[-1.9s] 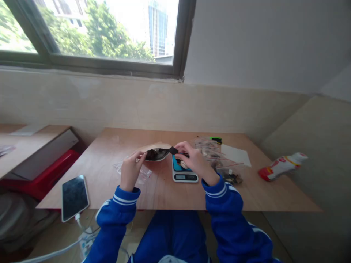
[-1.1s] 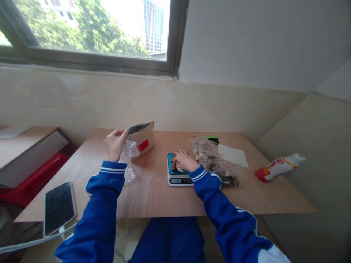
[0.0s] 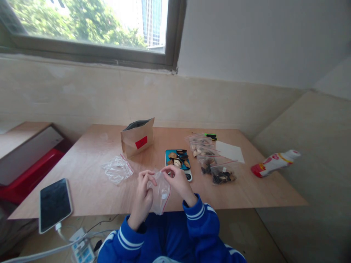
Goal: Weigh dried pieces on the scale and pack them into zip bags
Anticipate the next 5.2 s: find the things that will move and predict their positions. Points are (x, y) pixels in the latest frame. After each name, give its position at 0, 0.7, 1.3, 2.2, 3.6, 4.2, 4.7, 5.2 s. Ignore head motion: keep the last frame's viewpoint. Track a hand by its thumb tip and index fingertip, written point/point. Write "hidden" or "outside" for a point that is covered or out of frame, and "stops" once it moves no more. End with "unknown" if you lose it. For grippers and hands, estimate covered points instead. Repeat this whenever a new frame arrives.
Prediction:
clear zip bag with red seal: (159, 193) (157, 170) (158, 169) (155, 171) stops
handful of pale and dark dried pieces: (178, 162) (179, 162) (182, 150) (155, 170) hidden hidden hidden hidden
handful of brown dried slices: (172, 159) (172, 159) (172, 159) (171, 159) (153, 167) stops
small dark dried piece: hidden hidden hidden hidden (175, 158) (168, 153) hidden hidden
small dark dried piece: hidden hidden hidden hidden hidden hidden (185, 161) (159, 164)
left hand: (149, 191)/(154, 186) (151, 165)/(154, 158) (153, 162)/(154, 156) (147, 163)/(145, 155) (146, 165)/(143, 157) stops
right hand: (164, 173)/(161, 172) (176, 164)/(176, 157) (178, 150)/(180, 146) (168, 163)/(166, 155) (175, 160)/(173, 156) (169, 155)/(165, 151) (186, 162)/(184, 157) (170, 159)/(167, 150)

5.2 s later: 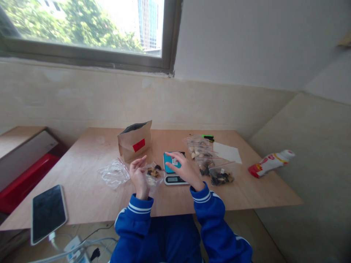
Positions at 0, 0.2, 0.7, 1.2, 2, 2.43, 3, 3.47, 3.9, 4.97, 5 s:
clear zip bag with red seal: (154, 175) (152, 176) (153, 175) (158, 180) (168, 170) (168, 173) (165, 179) (168, 177) stops
long dark dried slice: (181, 153) (179, 155) (164, 155) hidden hidden hidden hidden hidden hidden hidden hidden
left hand: (145, 170)/(140, 162) (143, 170)/(139, 162) (144, 170)/(140, 162) (149, 171)/(146, 159) (153, 161)/(156, 163) (149, 163)/(152, 166) (146, 165)/(148, 166) (149, 164)/(150, 166) (145, 165)/(146, 167) (145, 167)/(146, 169) (145, 167)/(147, 170)
right hand: (168, 162)/(166, 153) (177, 156)/(175, 147) (171, 157)/(169, 148) (167, 177)/(160, 164) (183, 161)/(182, 161) (186, 167)/(182, 169) (191, 165)/(185, 167) (186, 166)/(183, 167) (185, 167)/(181, 170) (187, 170)/(185, 170) (186, 170)/(185, 170)

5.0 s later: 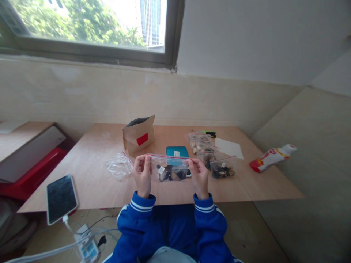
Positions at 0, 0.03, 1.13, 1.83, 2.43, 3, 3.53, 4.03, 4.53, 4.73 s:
clear zip bag with red seal: (170, 169) (170, 169) (162, 173) (162, 173) (163, 174) (164, 178) (162, 175) stops
left hand: (149, 157)/(150, 160) (149, 158)/(150, 161) (159, 163)/(158, 163) (159, 165)/(160, 163) (157, 164)/(157, 164) (158, 165)/(159, 166) (161, 167)/(161, 167) (158, 167)/(158, 167) stops
right hand: (188, 161)/(186, 162) (188, 162)/(186, 162) (164, 161)/(163, 163) (163, 162)/(164, 165) (167, 163)/(163, 169) (170, 165)/(165, 170) (168, 164)/(166, 168) (168, 166)/(165, 170) (169, 166)/(166, 171) (171, 166)/(167, 169)

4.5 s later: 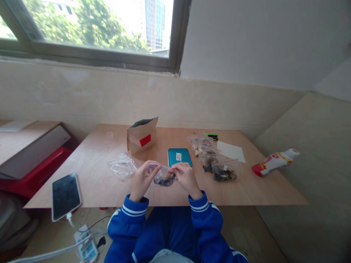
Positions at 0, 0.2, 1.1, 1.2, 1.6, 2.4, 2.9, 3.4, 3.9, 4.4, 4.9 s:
brown paper pouch with red label: (142, 136) (142, 136) (142, 136) (142, 136) (142, 136) (154, 144) (154, 150) (151, 151) (156, 149) (151, 145) (151, 145)
clear zip bag with red seal: (163, 175) (164, 175) (167, 172) (173, 174) (229, 186) (224, 175) stops
handful of tan and dark dried slices: hidden hidden hidden hidden hidden hidden hidden hidden hidden (187, 144) (181, 157)
left hand: (159, 167)/(159, 167) (159, 167)/(159, 167) (149, 161)/(153, 165) (156, 161)/(162, 165) (133, 135)/(133, 132) (150, 147)/(150, 147) (156, 160)/(158, 158) (154, 161)/(156, 158) (149, 146)/(150, 147) (145, 142)/(146, 141) (146, 142)/(146, 142)
right hand: (171, 167)/(169, 172) (173, 167)/(169, 170) (180, 166)/(176, 166) (186, 163)/(182, 167) (242, 168)/(237, 176) (162, 155)/(156, 155) unknown

